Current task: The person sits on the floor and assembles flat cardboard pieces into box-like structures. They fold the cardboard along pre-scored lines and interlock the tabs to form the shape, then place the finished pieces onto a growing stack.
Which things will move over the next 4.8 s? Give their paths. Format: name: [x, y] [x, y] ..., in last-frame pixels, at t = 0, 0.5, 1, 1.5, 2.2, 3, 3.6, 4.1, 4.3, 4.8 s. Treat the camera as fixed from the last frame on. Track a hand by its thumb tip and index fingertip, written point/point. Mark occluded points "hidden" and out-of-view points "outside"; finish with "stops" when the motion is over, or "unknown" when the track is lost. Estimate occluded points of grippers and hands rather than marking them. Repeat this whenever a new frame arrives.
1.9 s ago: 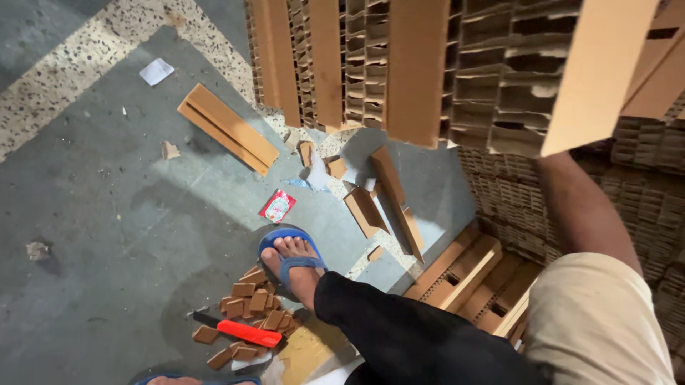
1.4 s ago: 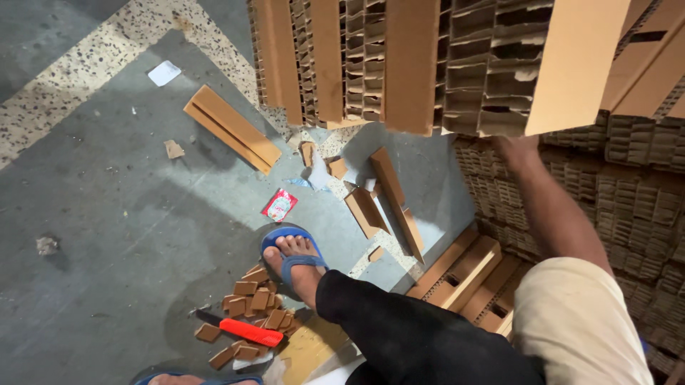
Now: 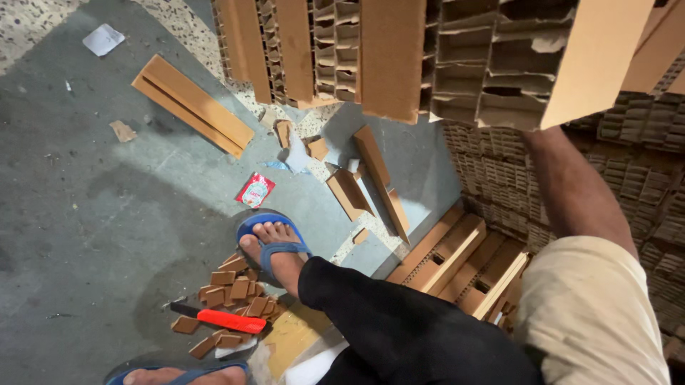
notched honeycomb cardboard block: [551, 59] [551, 59] [551, 59] outside outside outside outside stops
right hand: [499, 81]/[508, 61] [510, 89]/[513, 69] outside outside outside outside unknown

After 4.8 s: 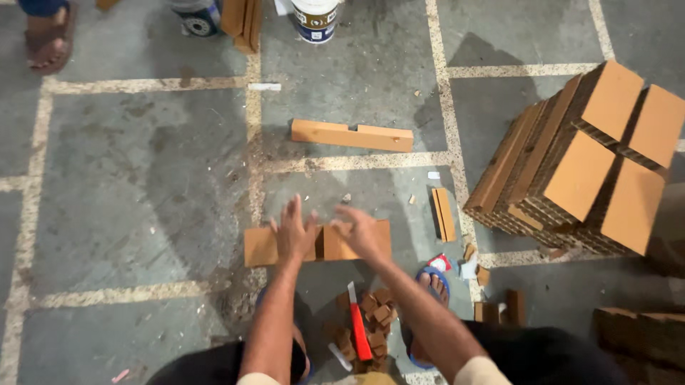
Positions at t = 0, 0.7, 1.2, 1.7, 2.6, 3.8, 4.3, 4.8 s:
long notched cardboard angle strip: [352, 136] [341, 128] [346, 152] [344, 184] [361, 214] [324, 214] [313, 212] [306, 261]
left hand: [314, 213]/[295, 196] [329, 227]/[305, 206] [327, 227]/[303, 205] [347, 221]/[356, 201] [337, 255]/[357, 227] [361, 241]/[354, 232] [336, 253]/[335, 219] [277, 265]/[261, 196]
right hand: [337, 228]/[342, 212] [366, 144]/[365, 128] [366, 172]/[371, 169] [366, 229]/[350, 219] [395, 271]/[363, 258] [363, 276]/[364, 257] [366, 282]/[368, 264] [386, 303]/[375, 249]

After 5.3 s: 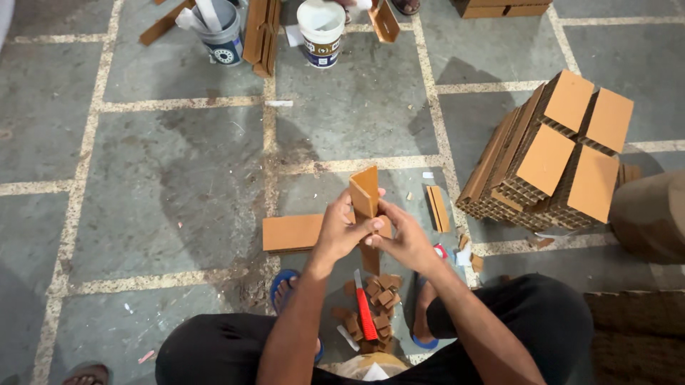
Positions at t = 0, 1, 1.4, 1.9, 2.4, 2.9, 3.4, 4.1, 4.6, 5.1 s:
notched honeycomb cardboard block: [324, 231] [324, 231] [324, 231] [324, 231] [324, 231] [324, 231] [324, 231] [323, 224] [344, 235] [353, 238]
long notched cardboard angle strip: [367, 214] [384, 213] [399, 203] [322, 173] [341, 183] [352, 172] [321, 196] [323, 205] [343, 220] [353, 223]
left hand: [380, 218]/[373, 189] [377, 220]/[374, 186] [395, 234]/[394, 215] [344, 193]/[340, 188] [339, 206]/[349, 187] [338, 197]/[337, 175] [274, 199]/[254, 190] [310, 241]/[316, 201] [325, 237]/[337, 216] [304, 218]/[288, 208]
right hand: [368, 239]/[371, 196] [389, 215]/[391, 212] [412, 200]/[411, 178] [357, 243]/[352, 234] [368, 232]/[357, 218] [371, 225]/[364, 211] [353, 207]/[351, 189] [347, 229]/[343, 195] [372, 245]/[363, 217] [410, 215]/[421, 209]

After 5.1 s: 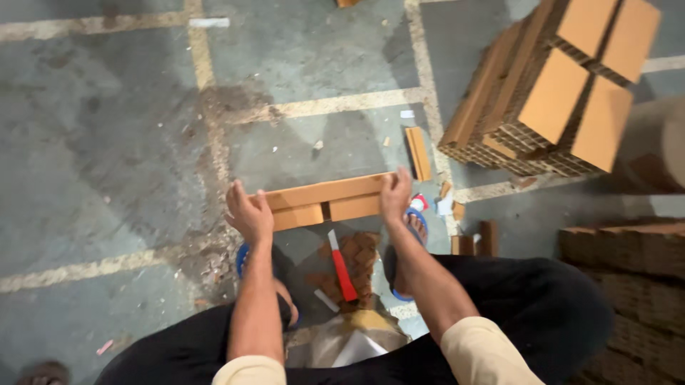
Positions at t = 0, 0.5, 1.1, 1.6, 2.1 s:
left hand: [263, 193]/[240, 181] [246, 203]/[239, 195] [315, 219]/[304, 180] [308, 217]/[315, 189] [314, 221]/[319, 188]
right hand: [387, 176]/[399, 167] [383, 182]/[393, 172] [339, 222]/[344, 174] [345, 210]/[336, 183] [350, 232]/[352, 203]

